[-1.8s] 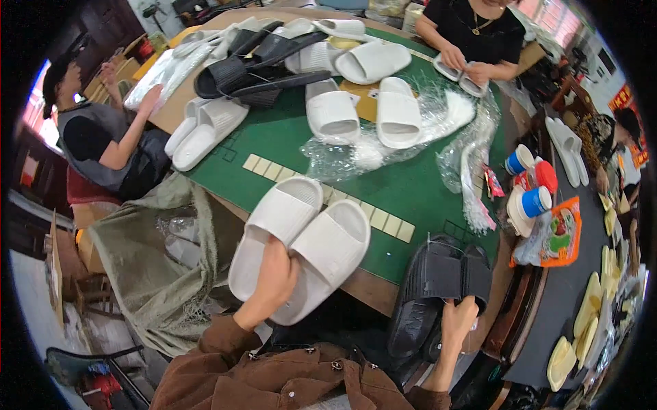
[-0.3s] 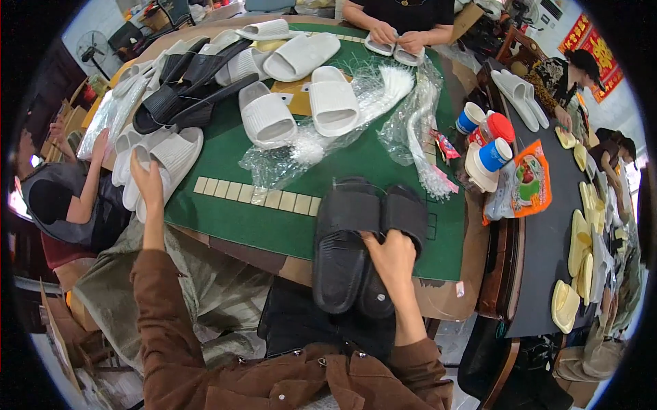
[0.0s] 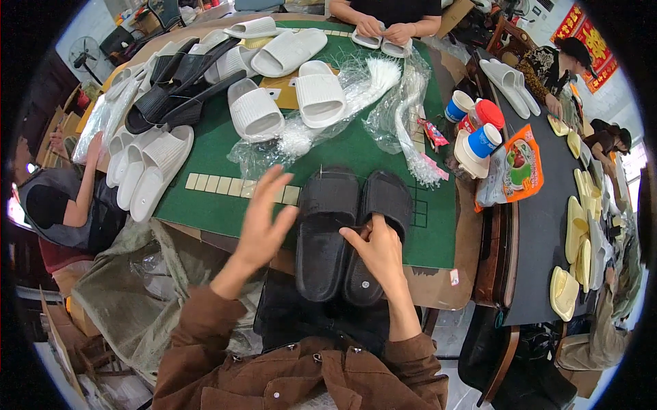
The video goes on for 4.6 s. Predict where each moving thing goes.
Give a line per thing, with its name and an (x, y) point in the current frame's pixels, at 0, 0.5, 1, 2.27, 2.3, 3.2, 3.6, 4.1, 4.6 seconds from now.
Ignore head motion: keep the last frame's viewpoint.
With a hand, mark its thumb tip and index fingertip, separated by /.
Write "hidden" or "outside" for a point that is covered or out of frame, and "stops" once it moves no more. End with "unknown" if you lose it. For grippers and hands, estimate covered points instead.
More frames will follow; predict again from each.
clear plastic loop tie: hidden hidden (378, 289) (375, 314) (377, 315) (366, 315) (368, 245) (367, 173) (369, 173)
left hand: (288, 209)/(284, 176) (353, 250)/(355, 215) (300, 280)/(315, 306) (313, 276)/(325, 261) (314, 276)/(325, 260) (342, 257)/(332, 228) (368, 243)/(340, 210) (375, 231)/(342, 225) (364, 243)/(345, 196)
right hand: (346, 232)/(367, 227) (436, 252)/(406, 241) (479, 264)/(457, 253) (491, 300)/(470, 309) (491, 304)/(472, 311) (385, 265)/(401, 239) (383, 237)/(384, 224) (374, 229)/(373, 221) (368, 223)/(368, 194)

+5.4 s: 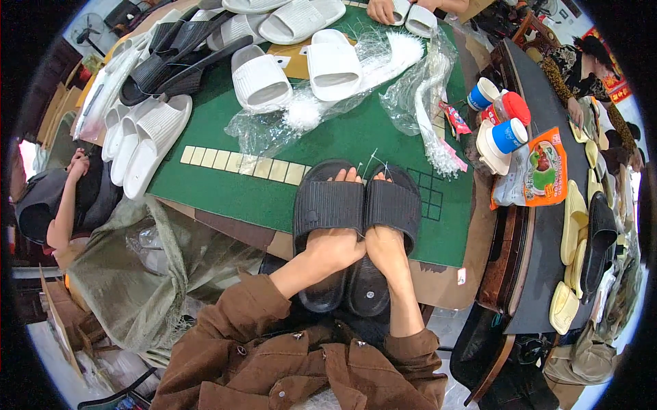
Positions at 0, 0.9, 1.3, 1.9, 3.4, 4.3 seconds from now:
pair of black slippers: (355, 234) (339, 247) (341, 245) (343, 248) (341, 245) (341, 251)
clear plastic loop tie: (374, 161) (362, 179) (367, 178) (363, 182) (347, 181) (357, 180)
left hand: (370, 242)/(351, 204) (346, 242)/(343, 195) (347, 233)/(342, 188) (352, 237)/(341, 191) (360, 237)/(340, 192) (347, 198)/(346, 176)
right hand: (370, 237)/(369, 210) (344, 248)/(351, 251) (348, 243)/(355, 237) (390, 185)/(390, 180) (355, 172)/(357, 169) (381, 161)/(375, 154)

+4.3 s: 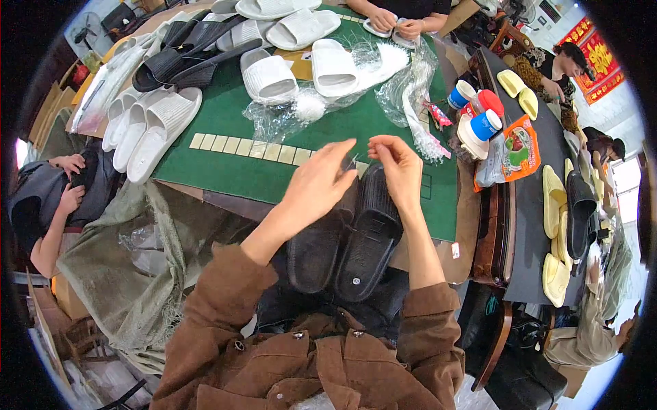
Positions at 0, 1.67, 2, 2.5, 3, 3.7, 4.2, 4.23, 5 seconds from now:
clear plastic loop tie: (359, 160) (361, 159) (363, 157) (363, 154) (369, 151) (367, 151) (372, 145) (372, 144) (373, 153)
left hand: (353, 172)/(351, 155) (361, 161)/(372, 161) (361, 162)/(372, 161) (362, 157)/(374, 156) (364, 155)/(377, 152) (369, 159)/(370, 162) (364, 151)/(367, 155) stops
right hand: (378, 145)/(372, 140) (378, 320)/(378, 314) (366, 317)/(366, 310) (358, 317)/(359, 314) (354, 324)/(355, 319) (378, 149)/(375, 144) (389, 135)/(383, 135) (389, 134)/(383, 134) (391, 125)/(389, 122)

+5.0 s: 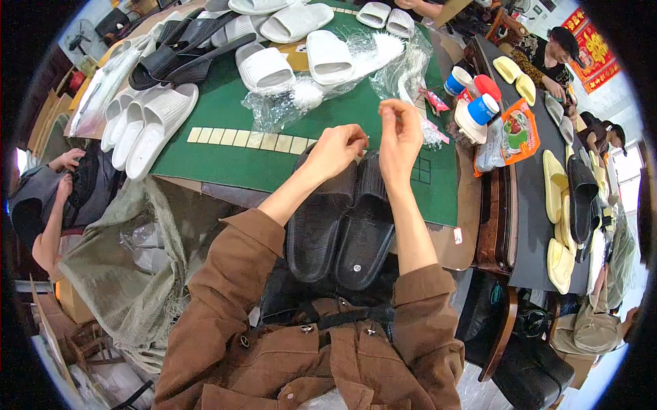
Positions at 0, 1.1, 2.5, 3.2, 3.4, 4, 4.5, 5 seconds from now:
left hand: (362, 140)/(363, 140) (365, 131)/(362, 129) (349, 133)/(350, 133) (356, 149)/(355, 147) (354, 148)/(354, 146) (359, 139)/(358, 137) stops
right hand: (388, 110)/(386, 106) (384, 121)/(381, 118) (370, 129)/(370, 132) (404, 118)/(400, 123) (408, 117)/(401, 124) (366, 128)/(370, 130) (380, 122)/(383, 129) (368, 128)/(375, 138)

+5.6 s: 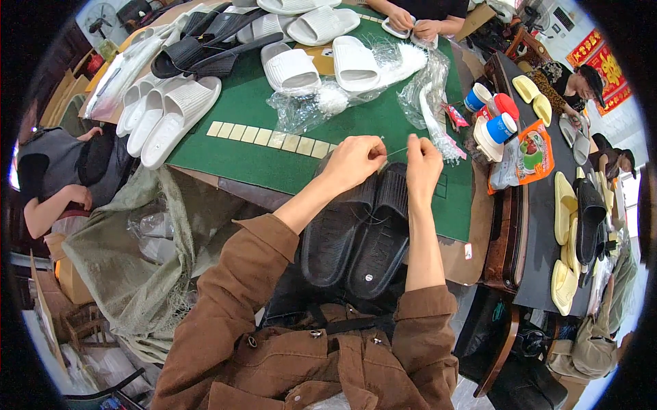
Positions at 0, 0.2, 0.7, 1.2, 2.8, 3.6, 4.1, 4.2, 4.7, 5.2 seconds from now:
clear plastic loop tie: (393, 153) (384, 147) (379, 145) (392, 148) (384, 146) stops
right hand: (409, 136)/(409, 153) (388, 139)/(394, 154) (386, 140)/(392, 150) (409, 138)/(410, 142) (391, 148)/(391, 143) (390, 150)/(393, 149) (391, 151)/(397, 153) (386, 154)/(390, 155) (393, 152)/(397, 153) (396, 147)/(397, 144)

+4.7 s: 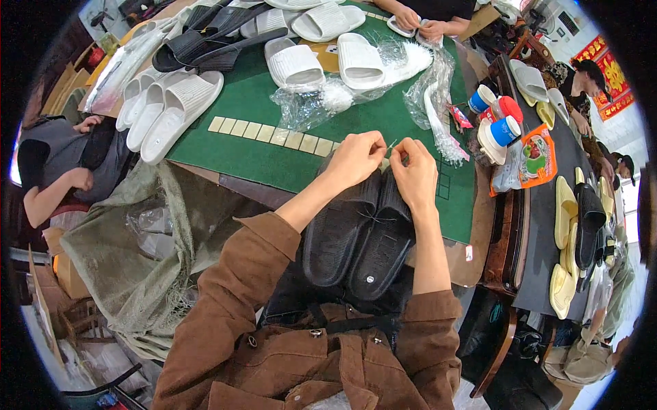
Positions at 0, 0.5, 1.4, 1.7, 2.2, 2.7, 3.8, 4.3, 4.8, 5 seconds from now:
left hand: (382, 151)/(380, 150) (384, 153)/(381, 152) (388, 157)/(385, 155) (390, 156)/(386, 153) (390, 155)/(387, 153) (384, 146)/(382, 146) (379, 147)/(377, 146) (382, 138)/(386, 134) (373, 206)/(378, 203) (354, 243)/(357, 215)
right hand: (397, 152)/(402, 154) (401, 147)/(402, 145) (405, 144)/(410, 152) (400, 147)/(402, 147) (400, 145)/(402, 149) (398, 150)/(397, 150) (417, 150)/(420, 137) (507, 163)/(504, 156) (461, 195)/(457, 190) (434, 200)/(430, 196)

